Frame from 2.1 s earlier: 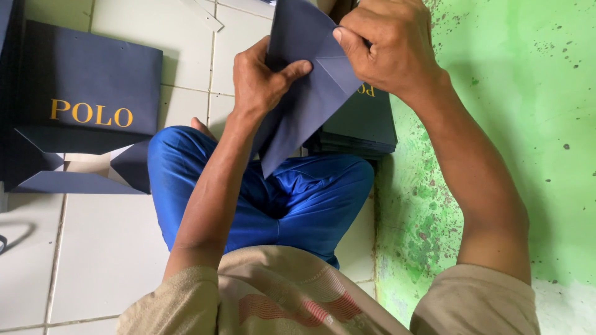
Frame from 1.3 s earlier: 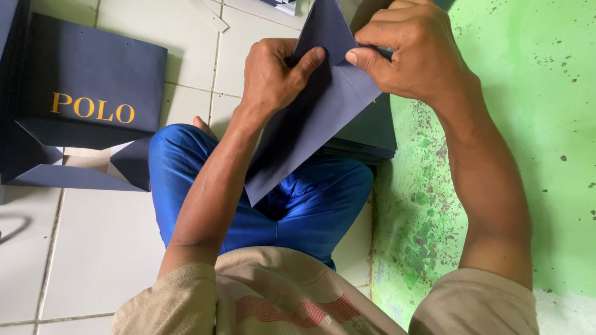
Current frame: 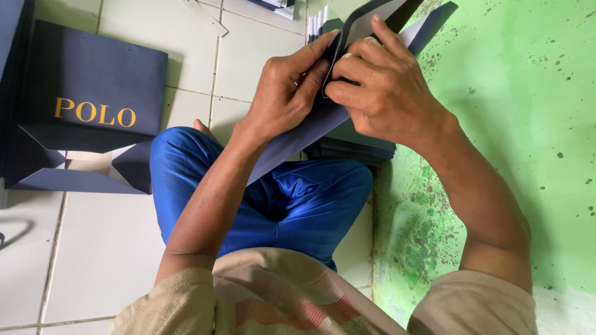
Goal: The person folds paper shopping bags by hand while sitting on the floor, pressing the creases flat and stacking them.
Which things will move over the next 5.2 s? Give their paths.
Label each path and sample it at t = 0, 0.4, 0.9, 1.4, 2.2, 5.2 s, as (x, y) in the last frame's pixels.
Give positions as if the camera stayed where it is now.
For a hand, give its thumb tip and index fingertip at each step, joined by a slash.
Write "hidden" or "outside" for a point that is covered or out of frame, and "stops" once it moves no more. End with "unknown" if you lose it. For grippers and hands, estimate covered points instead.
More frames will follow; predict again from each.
navy POLO paper bag: (317, 114) (321, 106) (315, 105) (307, 141) (333, 91) (314, 83)
left hand: (325, 66)/(333, 31) (313, 50)/(325, 20) (312, 45)/(329, 19) (319, 98)/(351, 59) (331, 99)/(352, 74) unknown
right hand: (340, 74)/(340, 91) (372, 121)/(354, 62) (384, 75)/(372, 73) (370, 66)/(364, 67) (351, 93)/(365, 65) (396, 72)/(395, 88)

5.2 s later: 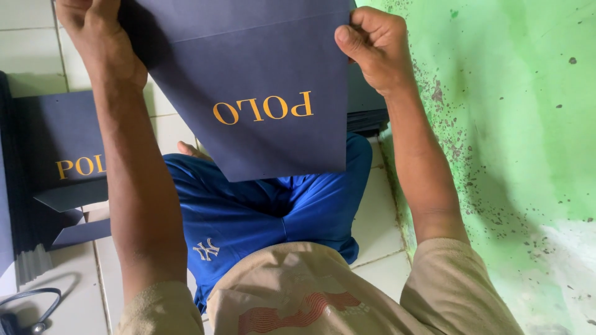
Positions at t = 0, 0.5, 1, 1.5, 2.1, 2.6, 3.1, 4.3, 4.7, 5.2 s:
navy POLO paper bag: (256, 74) (242, 66) (197, 108) (192, 65) (218, 77) (215, 74) (213, 72) (215, 87) (220, 88) (216, 83)
right hand: (337, 31)/(346, 47) outside/(324, 2) (134, 64)/(130, 64) (247, 59)/(274, 27) (268, 108)/(272, 98) (230, 114)/(238, 93) (240, 109)/(253, 89) (259, 132)/(258, 108) (264, 142)/(261, 118) (275, 135)/(261, 107)

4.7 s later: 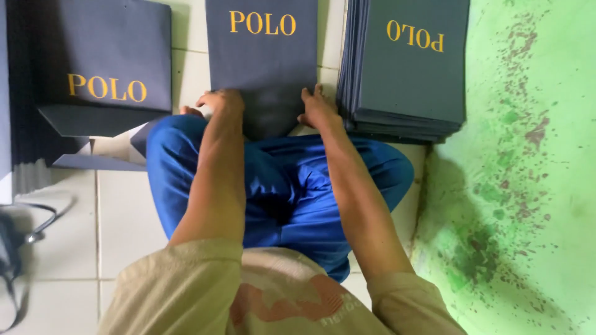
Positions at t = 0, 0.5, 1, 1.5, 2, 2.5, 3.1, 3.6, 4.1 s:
left hand: (230, 104)/(223, 102) (212, 93)/(217, 71) (224, 95)/(220, 73) (224, 83)/(223, 78) (222, 78)/(215, 68) (222, 68)/(205, 53) (241, 70)/(219, 52) (254, 74)/(213, 46) (248, 69)/(216, 47)
right hand: (295, 120)/(300, 90) (310, 116)/(304, 78) (321, 92)/(314, 78) (314, 77)/(321, 82) (313, 63)/(322, 70) (306, 72)/(322, 56) (279, 73)/(295, 73) (260, 73)/(286, 71) (300, 83)/(313, 84)

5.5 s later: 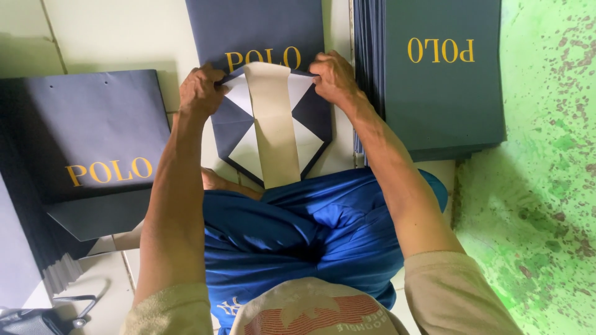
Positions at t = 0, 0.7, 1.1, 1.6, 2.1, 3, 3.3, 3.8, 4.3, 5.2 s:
navy POLO paper bag: (264, 67) (261, 71) (256, 67) (253, 69) (252, 68) (254, 71) (252, 65) (250, 65) (251, 72) (251, 79)
left hand: (224, 87)/(221, 82) (231, 110)/(227, 93) (250, 116)/(245, 87) (259, 131)/(241, 88) (253, 117)/(236, 85) (245, 120)/(214, 87) (247, 125)/(215, 87) (244, 130)/(210, 88) (233, 119)/(214, 90) (254, 135)/(277, 112)
right hand: (316, 77)/(320, 79) (303, 102)/(300, 83) (269, 120)/(278, 89) (260, 118)/(270, 84) (288, 106)/(308, 76) (268, 139)/(281, 109) (247, 117)/(257, 88) (270, 111)/(286, 79) (277, 161)/(276, 132) (304, 143)/(319, 133)

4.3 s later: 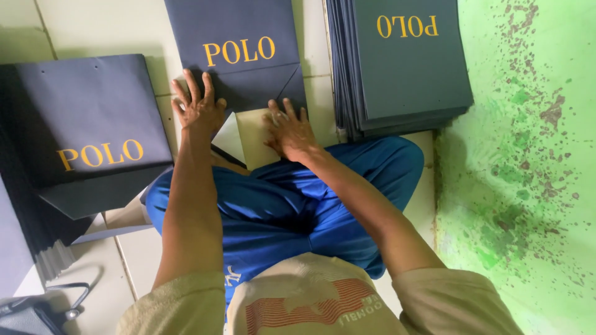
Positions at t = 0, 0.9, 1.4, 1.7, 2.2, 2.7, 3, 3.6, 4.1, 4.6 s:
left hand: (224, 102)/(205, 75) (245, 117)/(265, 94) (218, 111)/(238, 103) (222, 150)/(238, 117) (232, 149)/(242, 125) (231, 142)/(232, 133) (221, 129)/(227, 111) (225, 146)/(243, 116) (241, 129)/(240, 98) (223, 119)/(244, 84)
right hand: (268, 142)/(266, 113) (292, 120)/(306, 112) (306, 108)/(315, 96) (308, 100)/(314, 93) (310, 129)/(292, 115) (307, 118)/(298, 117) (308, 117)/(296, 117) (294, 117)/(295, 116) (287, 105)/(302, 104) (290, 100)/(300, 90)

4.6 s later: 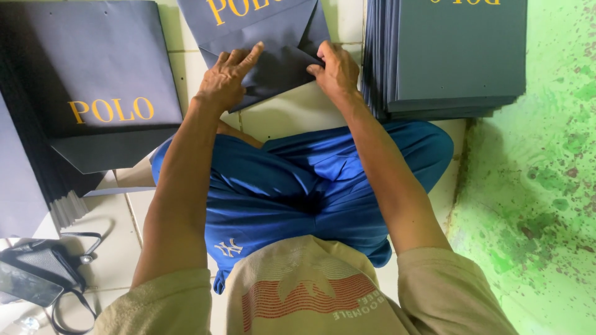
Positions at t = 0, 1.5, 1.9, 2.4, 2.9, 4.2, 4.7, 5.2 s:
navy POLO paper bag: (251, 23) outside outside outside (236, 4) outside outside (276, 7)
left hand: (234, 84)/(259, 45) (257, 94)/(252, 55) (256, 94)/(246, 51) (242, 83)/(243, 47) (234, 75)/(247, 51) (229, 87)/(241, 60) (209, 81)/(193, 43) (223, 78)/(207, 59)
right hand: (310, 67)/(321, 58) (264, 70)/(282, 36) (283, 74)/(317, 46) (269, 93)/(297, 54) (242, 121)/(236, 96) (280, 54)/(300, 24) (290, 67)/(325, 30) (310, 77)/(330, 56)

